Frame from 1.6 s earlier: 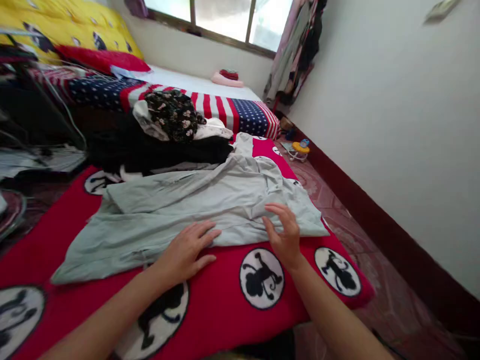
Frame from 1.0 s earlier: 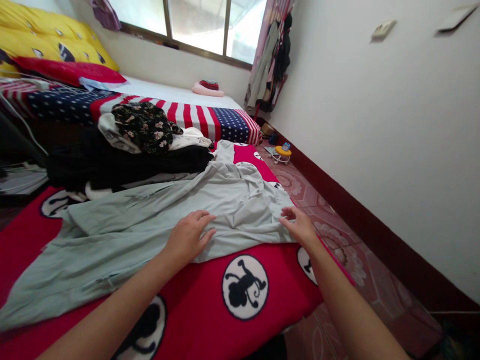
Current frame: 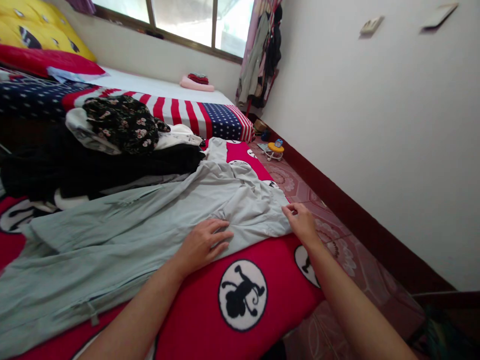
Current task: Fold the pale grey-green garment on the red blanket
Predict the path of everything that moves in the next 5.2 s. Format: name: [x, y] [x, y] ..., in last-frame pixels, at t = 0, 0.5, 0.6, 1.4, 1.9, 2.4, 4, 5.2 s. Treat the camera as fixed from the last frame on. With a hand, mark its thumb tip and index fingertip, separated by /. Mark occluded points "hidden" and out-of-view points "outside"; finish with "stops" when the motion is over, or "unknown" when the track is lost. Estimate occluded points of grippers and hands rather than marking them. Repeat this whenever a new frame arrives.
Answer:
pale grey-green garment: [159, 232] [159, 229] [158, 231] [157, 228] [138, 240] [167, 230] [167, 231] [170, 224]
left hand: [227, 243]/[235, 236] [228, 248]/[238, 240] [228, 249]/[238, 240] [228, 248]/[236, 229] [212, 224]/[211, 205] [23, 283]/[3, 257] [36, 264]/[25, 248] [160, 216]/[166, 211]
right hand: [281, 208]/[283, 212] [278, 205]/[277, 202] [269, 192]/[269, 189] [280, 141]/[279, 143] [267, 123]/[266, 125] [261, 205]/[247, 194] [270, 225]/[261, 227] [211, 196]/[211, 198]

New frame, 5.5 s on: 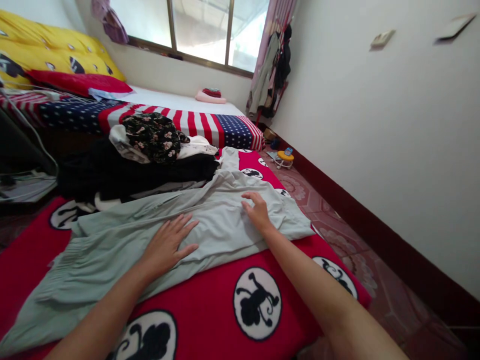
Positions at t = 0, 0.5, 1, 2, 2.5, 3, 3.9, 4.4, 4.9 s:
pale grey-green garment: [187, 225] [183, 230] [212, 225] [218, 259] [215, 268] [217, 261] [199, 245] [199, 245] [197, 254]
left hand: [196, 244]/[199, 223] [197, 245]/[199, 223] [162, 294]/[173, 252] outside [41, 295]/[84, 276] [60, 236]/[76, 228] [197, 228]/[199, 213] [198, 228]/[199, 212] [191, 221]/[191, 204]
right hand: [245, 202]/[242, 198] [282, 218]/[284, 222] [278, 249]/[268, 234] [313, 275]/[286, 265] [222, 269]/[214, 258] [197, 273]/[189, 270] [218, 211]/[216, 210] [231, 163]/[232, 161] unknown

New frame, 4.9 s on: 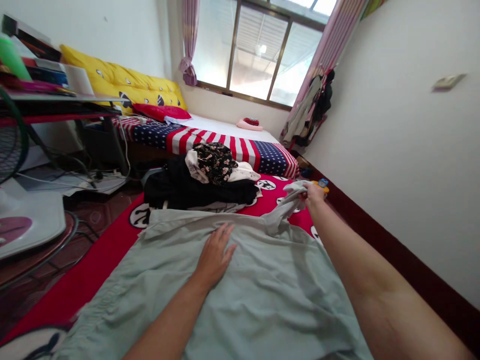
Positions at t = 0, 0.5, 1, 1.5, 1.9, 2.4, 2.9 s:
pale grey-green garment: [232, 280] [229, 290] [230, 295] [236, 303] [244, 301] [247, 314] [234, 316]
left hand: [233, 244]/[234, 227] [164, 235]/[166, 222] [189, 267]/[185, 249] [196, 275]/[205, 259] [203, 297]/[213, 281] [165, 227]/[178, 222] [142, 243]/[149, 234]

